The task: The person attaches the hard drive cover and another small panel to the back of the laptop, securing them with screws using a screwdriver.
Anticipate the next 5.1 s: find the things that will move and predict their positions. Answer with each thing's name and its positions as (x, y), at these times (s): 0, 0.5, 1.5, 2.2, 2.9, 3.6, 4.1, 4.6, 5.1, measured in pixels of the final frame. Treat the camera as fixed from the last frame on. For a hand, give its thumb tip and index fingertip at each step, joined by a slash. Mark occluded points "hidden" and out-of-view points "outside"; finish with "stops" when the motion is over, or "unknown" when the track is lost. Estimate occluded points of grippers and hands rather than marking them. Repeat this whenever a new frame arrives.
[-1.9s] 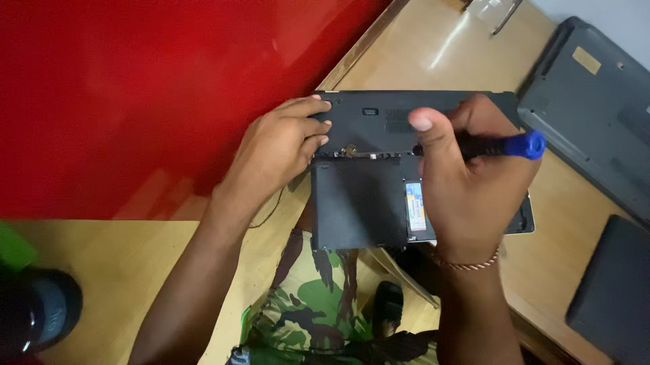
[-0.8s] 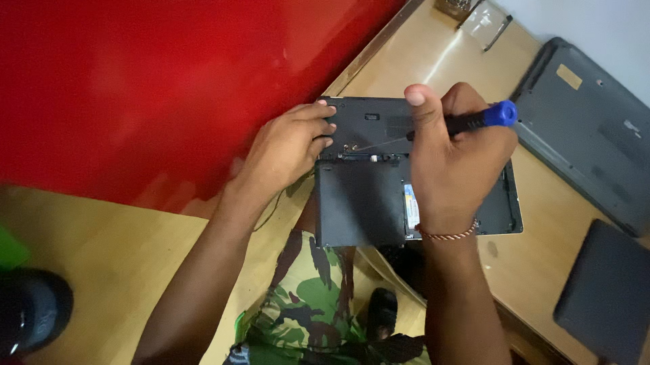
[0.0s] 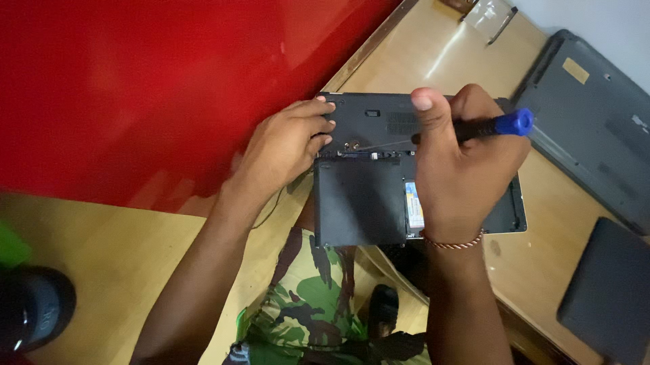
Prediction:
blue-capped screwdriver: (463, 130) (454, 127) (429, 117) (460, 137) (430, 139) (481, 167) (463, 136) (471, 166) (628, 274)
black laptop with open bays: (414, 164) (417, 168) (426, 183) (443, 194) (450, 199) (448, 197) (446, 193) (454, 189) (467, 211)
left hand: (327, 138)/(335, 128) (340, 142)/(349, 118) (353, 146)/(376, 153) (353, 163)/(368, 173) (329, 165)/(374, 171) (347, 162)/(385, 171) (365, 161)/(390, 151) (362, 157)/(373, 142) (379, 153)/(395, 131)
right hand: (419, 83)/(454, 147) (408, 81)/(448, 147) (402, 126)/(408, 59) (407, 137)/(432, 136) (405, 156)/(403, 129) (465, 173)/(459, 102) (396, 127)/(484, 151) (436, 181)/(440, 155) (616, 284)/(593, 264)

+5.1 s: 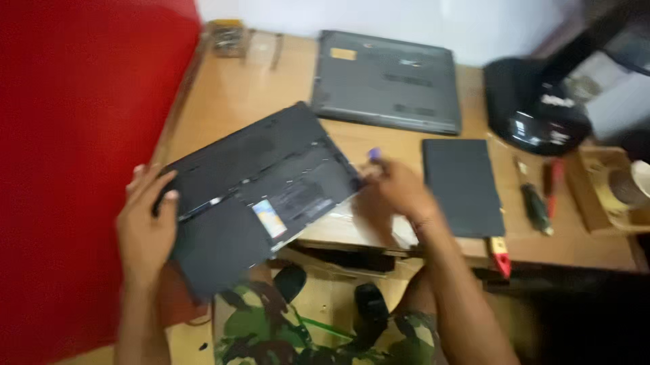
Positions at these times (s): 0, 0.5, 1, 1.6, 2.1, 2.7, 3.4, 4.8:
blue-capped screwdriver: (374, 162) (381, 196) (384, 209) (447, 234) (445, 284) (439, 270) (435, 264) (434, 263)
black laptop with open bays: (259, 191) (274, 183) (276, 204) (341, 201) (346, 199) (341, 203) (337, 196) (335, 201)
square black hard drive cover: (219, 249) (219, 249) (219, 249) (219, 249) (219, 249) (283, 251) (290, 239) (292, 237)
left hand: (170, 195)/(172, 174) (182, 190)/(194, 171) (206, 203)/(209, 181) (276, 183)/(282, 168) (239, 221)/(241, 214) (245, 262)/(236, 239) (254, 212)/(269, 193) (270, 236)/(273, 213)
right hand: (370, 172)/(361, 169) (371, 202)/(377, 179) (374, 216)/(381, 213) (429, 235)/(436, 243) (427, 276)/(431, 242) (423, 263)/(430, 229) (419, 260)/(425, 226) (422, 250)/(424, 225)

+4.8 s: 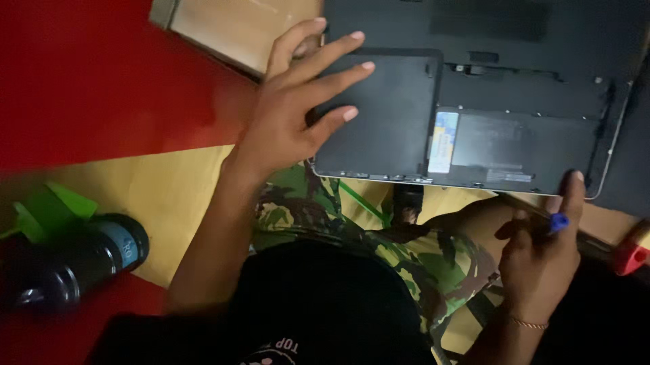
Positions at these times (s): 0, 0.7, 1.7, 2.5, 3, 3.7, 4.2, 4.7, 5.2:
blue-capped screwdriver: (554, 227) (547, 224) (542, 226) (430, 207) (437, 203) (436, 105) (469, 97) (477, 100) (491, 98)
left hand: (356, 106)/(373, 70) (364, 109)/(378, 75) (370, 108)/(385, 79) (369, 78)/(379, 75) (370, 83)/outside (367, 89)/outside stops
right hand: (550, 206)/(575, 173) (517, 224)/(572, 173) (520, 211)/(570, 170) (433, 209)/(436, 152) (438, 208)/(436, 154) (449, 116)/(437, 60) (440, 98)/(471, 55) (433, 103)/(449, 95) (441, 105)/(454, 92)

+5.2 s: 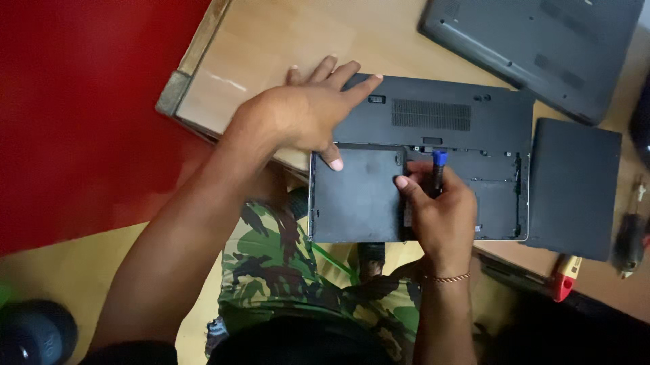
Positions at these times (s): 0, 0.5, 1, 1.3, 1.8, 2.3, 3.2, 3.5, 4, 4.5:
left hand: (335, 170)/(375, 77) (334, 171)/(375, 78) (335, 170)/(376, 79) (336, 169)/(374, 79) (338, 167)/(375, 79) (340, 167)/(378, 81) (343, 158)/(382, 90) (339, 162)/(380, 94) (342, 154)/(379, 96) (343, 161)/(378, 98)

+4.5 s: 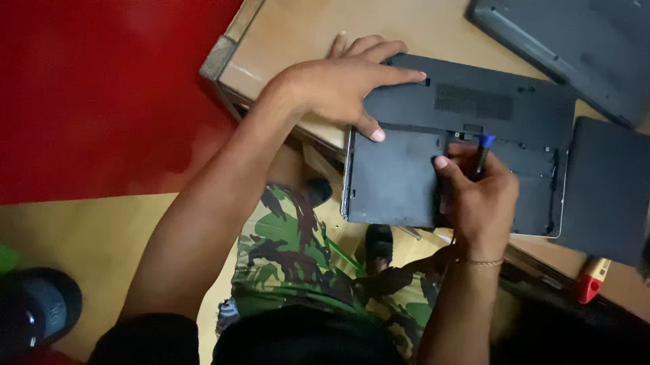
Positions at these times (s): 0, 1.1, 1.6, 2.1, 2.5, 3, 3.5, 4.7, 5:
blue-capped screwdriver: (482, 157) (520, 198) (582, 235) (504, 211) (500, 200) (495, 198) (497, 200) (501, 202) (503, 203)
square black hard drive cover: (396, 176) (420, 248) (411, 214) (401, 182) (398, 175) (393, 177) stops
left hand: (380, 140)/(423, 77) (371, 218)/(379, 201) (349, 238)/(348, 219) (348, 212)/(346, 191) (353, 209)/(342, 178) (349, 202)/(343, 169) (350, 200)/(343, 168) (353, 207)/(343, 178) (350, 206)/(342, 177)
right hand: (439, 161)/(449, 151) (455, 202)/(454, 190) (524, 223)/(507, 210) (443, 213)/(451, 200) (442, 202)/(449, 192) (429, 200)/(437, 190) (436, 201)/(443, 192) (441, 201)/(443, 199) (441, 202)/(445, 199)

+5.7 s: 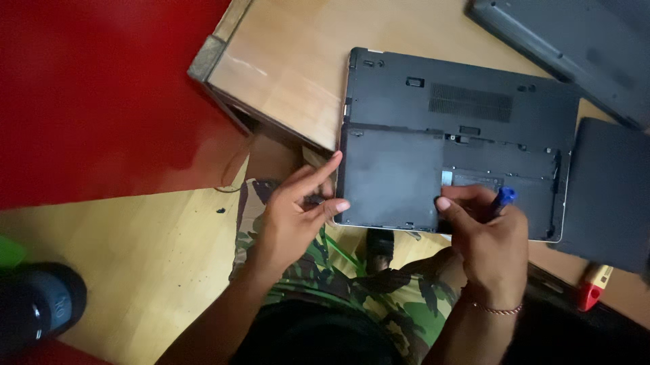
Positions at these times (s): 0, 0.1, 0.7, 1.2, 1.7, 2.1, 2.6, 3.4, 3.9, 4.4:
blue-capped screwdriver: (502, 203) (500, 203) (487, 202) (487, 199) (483, 203) (475, 198) (449, 168) (454, 158) (456, 158) (470, 164)
black laptop with open bays: (458, 145) (458, 145) (458, 145) (458, 145) (460, 145) (460, 145) (460, 144) (462, 144) (464, 147) (468, 157)
left hand: (346, 204)/(338, 156) (345, 203)/(337, 156) (341, 199)/(326, 143) (359, 192)/(335, 139) (360, 181)/(335, 132) (357, 176)/(336, 127) (358, 176)/(336, 128) (361, 173)/(338, 124) (364, 175)/(340, 128) (363, 191)/(337, 147)
right hand: (440, 197)/(440, 195) (440, 200)/(441, 195) (430, 202)/(436, 195) (428, 202)/(434, 195) (429, 200)/(433, 192) (428, 193)/(431, 189) (440, 164)/(434, 138) (430, 158)/(429, 158) (429, 157)/(431, 153) (438, 167)/(439, 154)

